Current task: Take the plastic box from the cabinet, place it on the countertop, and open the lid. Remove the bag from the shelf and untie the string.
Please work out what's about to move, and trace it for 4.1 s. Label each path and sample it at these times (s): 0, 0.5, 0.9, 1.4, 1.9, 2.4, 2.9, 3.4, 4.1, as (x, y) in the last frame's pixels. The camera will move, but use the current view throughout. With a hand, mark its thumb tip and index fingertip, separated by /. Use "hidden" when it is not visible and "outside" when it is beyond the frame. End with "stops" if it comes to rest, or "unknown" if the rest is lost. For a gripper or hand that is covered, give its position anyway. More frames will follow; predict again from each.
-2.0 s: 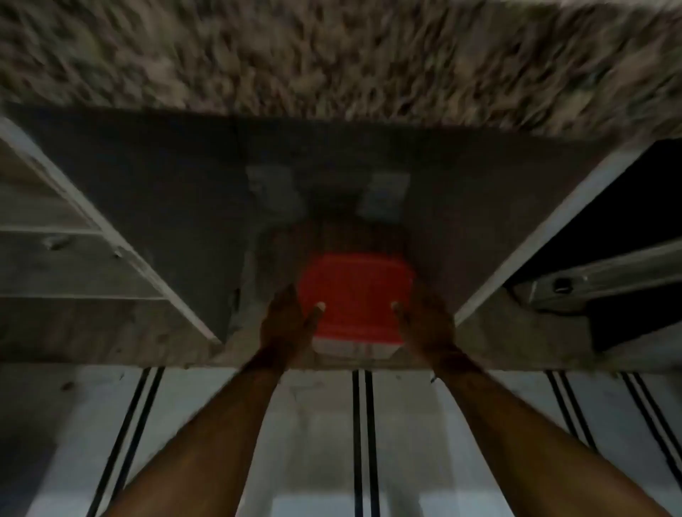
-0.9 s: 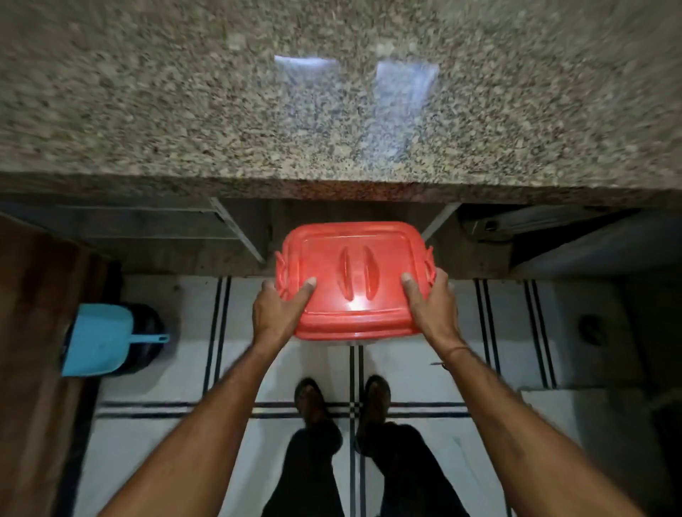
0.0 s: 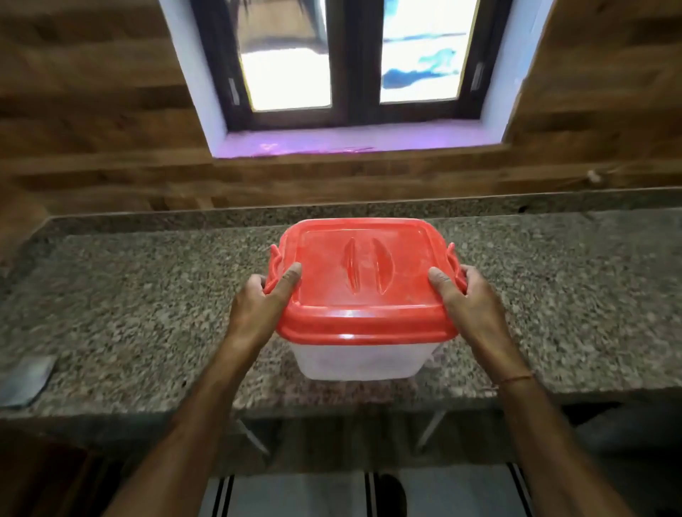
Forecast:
translucent plastic box: (362, 354) (363, 301) (339, 264) stops
red plastic lid: (367, 277) (357, 248) (352, 253) (348, 240) (370, 202) (502, 239) (476, 287) (473, 288) (488, 270)
left hand: (297, 262)/(285, 285) (293, 224)/(305, 258) (276, 255)/(295, 266) (295, 217)/(283, 223) (320, 182)/(302, 181) (449, 223)/(415, 206) (455, 234)/(419, 208) (454, 231)/(419, 205) (285, 225)/(236, 207)
right hand: (431, 264)/(445, 263) (419, 213)/(420, 243) (407, 249)/(403, 260) (407, 208)/(412, 216) (421, 190)/(433, 189) (548, 234)/(551, 233) (509, 282)/(520, 279) (503, 284)/(519, 271) (335, 196)/(338, 179)

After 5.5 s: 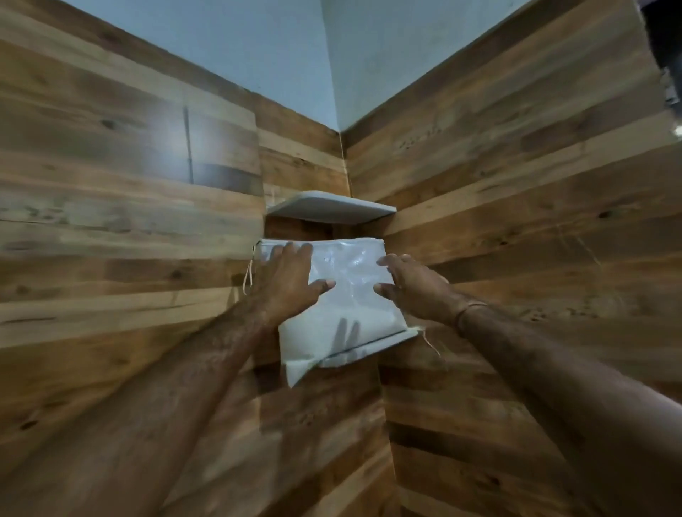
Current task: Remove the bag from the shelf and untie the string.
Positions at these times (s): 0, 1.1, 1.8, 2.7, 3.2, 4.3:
white plastic zip bag: (336, 304) (372, 304) outside hidden hidden hidden
left hand: (333, 279)/(310, 247) (341, 236)/(315, 233) outside unknown
right hand: (374, 288)/(376, 262) (409, 231)/(433, 231) outside unknown

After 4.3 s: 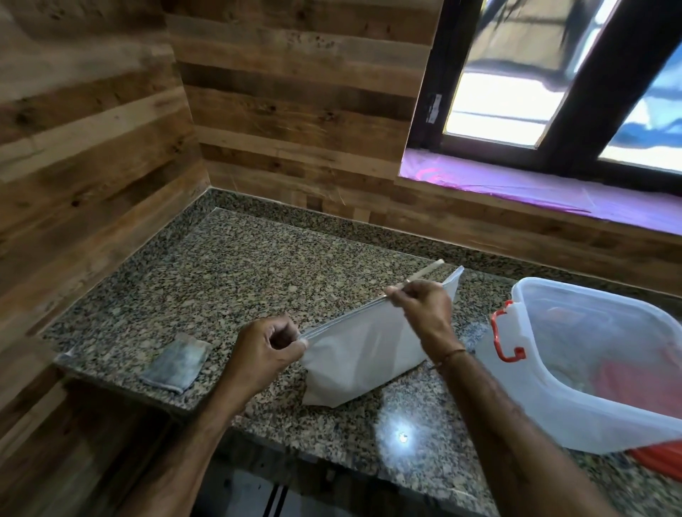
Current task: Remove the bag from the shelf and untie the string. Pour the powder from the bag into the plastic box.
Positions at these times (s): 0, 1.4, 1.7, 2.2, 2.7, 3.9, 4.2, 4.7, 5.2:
white plastic zip bag: (373, 346) (377, 331) (373, 334) (368, 333) (376, 347) (357, 383) (356, 346) (532, 239) (641, 316)
left hand: (303, 342)/(291, 351) (312, 354)/(302, 344) (293, 337)/(289, 352) (286, 338)/(294, 346) (286, 347)/(290, 353) (329, 363)/(313, 370) (328, 323)/(324, 331) (493, 224)/(477, 217) (644, 312)/(591, 294)
right hand: (384, 290)/(392, 297) (440, 281)/(433, 284) (440, 289)/(435, 294) (433, 309)/(434, 311) (436, 299)/(427, 317) (397, 359)/(394, 343) (407, 330)/(405, 327) (614, 213)/(608, 209) outside

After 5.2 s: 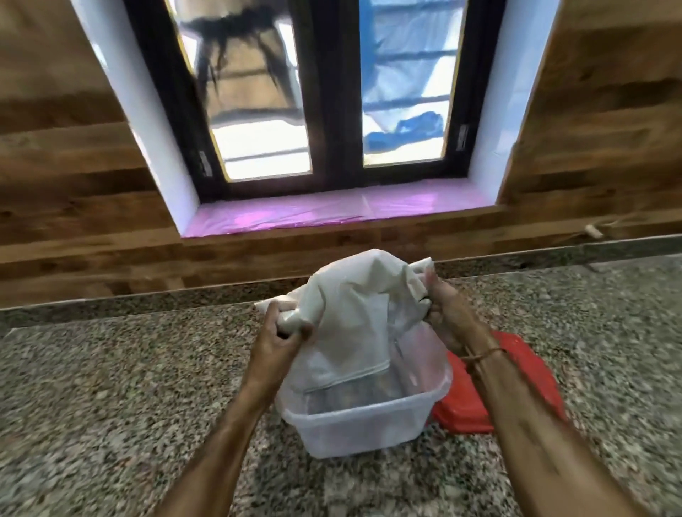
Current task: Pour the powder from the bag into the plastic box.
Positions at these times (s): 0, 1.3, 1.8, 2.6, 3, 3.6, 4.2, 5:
white plastic zip bag: (346, 318) (350, 328) (348, 325) (353, 333) (358, 320) (347, 317) (355, 327) (349, 324)
left hand: (317, 324)/(303, 313) (284, 312)/(267, 301) (272, 312)/(255, 306) (319, 294)/(299, 282) (352, 264)/(339, 272) (323, 254)/(316, 269) (350, 266)/(339, 279) (321, 278)/(299, 284)
right hand: (422, 271)/(398, 284) (414, 268)/(418, 263) (420, 258)/(427, 258) (421, 259)/(421, 255) (417, 285)/(414, 267) (408, 287)/(414, 294) (407, 281)/(419, 252) (360, 265)/(366, 265)

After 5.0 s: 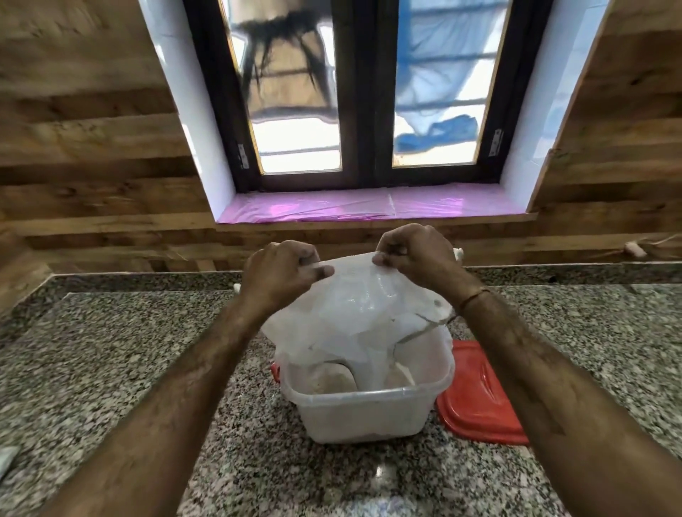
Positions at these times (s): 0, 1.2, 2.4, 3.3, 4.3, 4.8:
white plastic zip bag: (357, 311) (353, 295) (367, 307) (369, 294) (365, 293) (369, 281)
left hand: (334, 266)/(313, 270) (329, 324)/(323, 314) (304, 249)/(294, 250) (304, 273)/(296, 267) (308, 311)/(301, 300) (304, 289)/(300, 284)
right hand: (373, 257)/(378, 258) (368, 239)/(372, 238) (358, 259)/(371, 260) (471, 243)/(466, 240) (431, 297)/(431, 289) (428, 310)/(428, 306)

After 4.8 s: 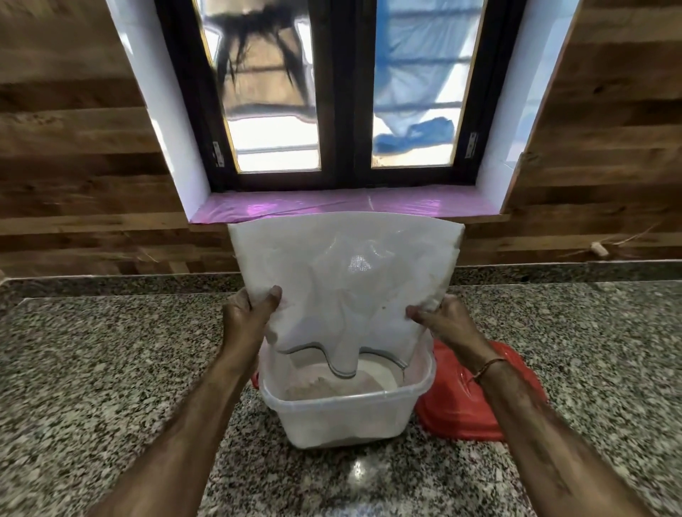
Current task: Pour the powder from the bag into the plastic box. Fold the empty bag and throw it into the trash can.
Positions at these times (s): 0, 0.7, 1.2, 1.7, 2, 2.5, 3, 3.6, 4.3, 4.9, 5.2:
red plastic lid: (477, 389) (477, 389) (477, 389) (477, 389) (477, 389) (477, 389) (477, 389) (477, 389) (461, 390) (487, 365) (494, 300)
white plastic zip bag: (347, 282) (348, 273) (351, 271) (228, 275) (148, 340) (150, 389) (141, 389) (175, 395) stops
left hand: (281, 292)/(276, 286) (282, 311)/(278, 306) (284, 282)/(281, 275) (171, 288)/(178, 279) (90, 380)/(95, 365) (77, 443)/(60, 440) (95, 401)/(73, 387) (340, 295)/(314, 271) (470, 344)/(431, 291) (482, 340)/(429, 292) (448, 277)/(412, 263)
right hand: (407, 311)/(407, 307) (412, 296)/(411, 294) (416, 288)/(413, 287) (294, 261)/(289, 266) (212, 322)/(217, 322) (220, 397)/(229, 392) (204, 364)/(221, 341) (396, 290)/(407, 270) (489, 394)/(527, 372) (542, 360)/(547, 359) (561, 304)/(555, 296)

